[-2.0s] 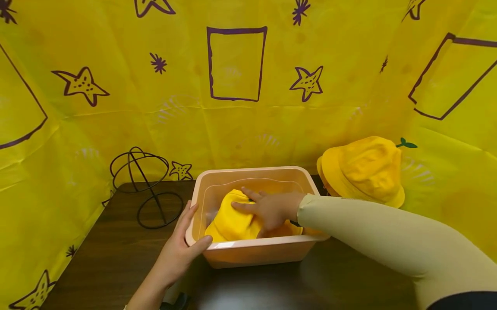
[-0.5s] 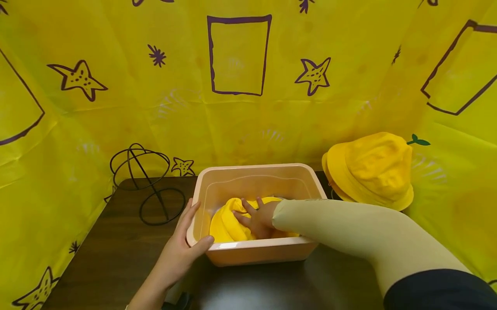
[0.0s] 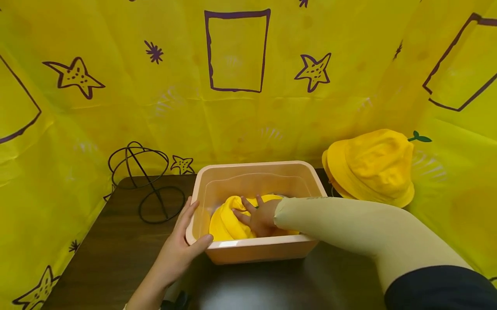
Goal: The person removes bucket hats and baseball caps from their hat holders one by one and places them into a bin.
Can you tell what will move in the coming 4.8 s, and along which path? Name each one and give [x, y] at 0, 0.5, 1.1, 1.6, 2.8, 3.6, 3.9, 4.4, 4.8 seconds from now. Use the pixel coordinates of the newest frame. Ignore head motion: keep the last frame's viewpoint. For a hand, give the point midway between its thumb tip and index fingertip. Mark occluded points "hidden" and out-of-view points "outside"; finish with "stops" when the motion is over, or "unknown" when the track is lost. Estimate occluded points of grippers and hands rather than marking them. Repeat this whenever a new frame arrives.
yellow bucket hat with green sprout: [236, 220] [238, 219] [256, 219] stops
yellow bucket hat with green sprout: [373, 166] [373, 166] [373, 166] [373, 166] [373, 166] [373, 166] [382, 173] [381, 173] [387, 170]
right hand: [241, 228] [241, 229] [249, 218] [274, 198] [419, 150] [406, 144] [400, 145] [397, 146] [410, 138]

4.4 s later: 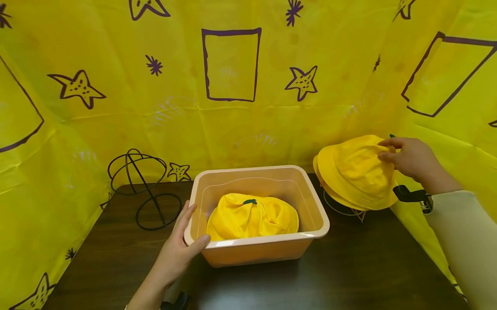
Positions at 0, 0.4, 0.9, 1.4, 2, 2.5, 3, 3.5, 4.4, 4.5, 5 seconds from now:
yellow bucket hat with green sprout: [360, 170] [364, 166] [376, 157] [388, 144] [388, 125] [378, 115] [354, 110] [329, 113] [266, 190] [262, 195] [262, 197]
right hand: [379, 149] [389, 141] [407, 130] [421, 110] [427, 86] [421, 71] [405, 61] [377, 64] [279, 145] [272, 150] [257, 159]

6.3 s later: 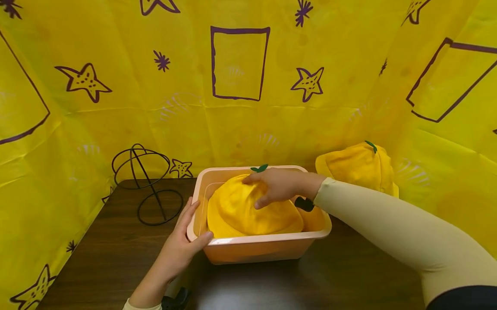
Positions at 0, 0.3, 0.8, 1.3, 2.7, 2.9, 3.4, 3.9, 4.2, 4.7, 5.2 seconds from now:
yellow bucket hat with green sprout: [252, 208] [246, 210] [241, 212] [237, 214] [236, 216] [236, 216] [244, 212] [254, 211] stops
right hand: [245, 196] [244, 206] [241, 218] [239, 228] [244, 230] [242, 230] [253, 230] [274, 213] [301, 189] [364, 168] [385, 153]

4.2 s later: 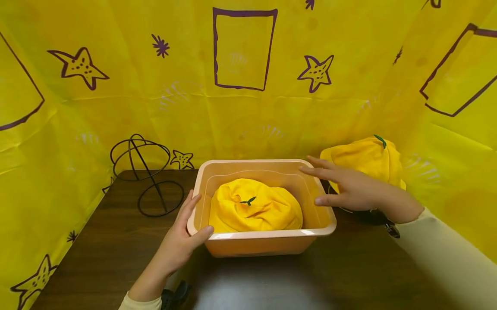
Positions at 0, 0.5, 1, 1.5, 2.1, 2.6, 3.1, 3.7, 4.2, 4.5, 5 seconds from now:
yellow bucket hat with green sprout: [367, 161] [367, 161] [367, 161] [367, 161] [368, 175] [371, 176] [370, 172] [386, 158] [400, 143] [405, 140] [379, 125]
right hand: [306, 186] [373, 165] [397, 150] [383, 142] [377, 150] [384, 149] [388, 143] [415, 128] [439, 114] [446, 105] [424, 81]

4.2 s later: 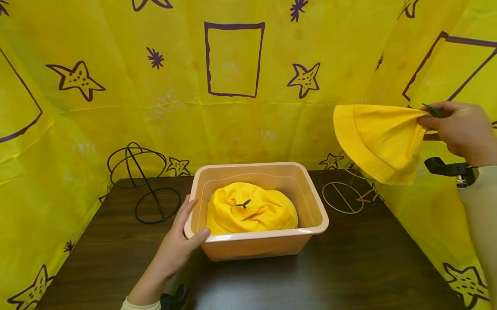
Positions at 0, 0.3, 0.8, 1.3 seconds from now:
yellow bucket hat with green sprout: [380, 141] [382, 138] [352, 124] [309, 103]
right hand: [418, 114] [423, 106] [399, 85] [358, 58]

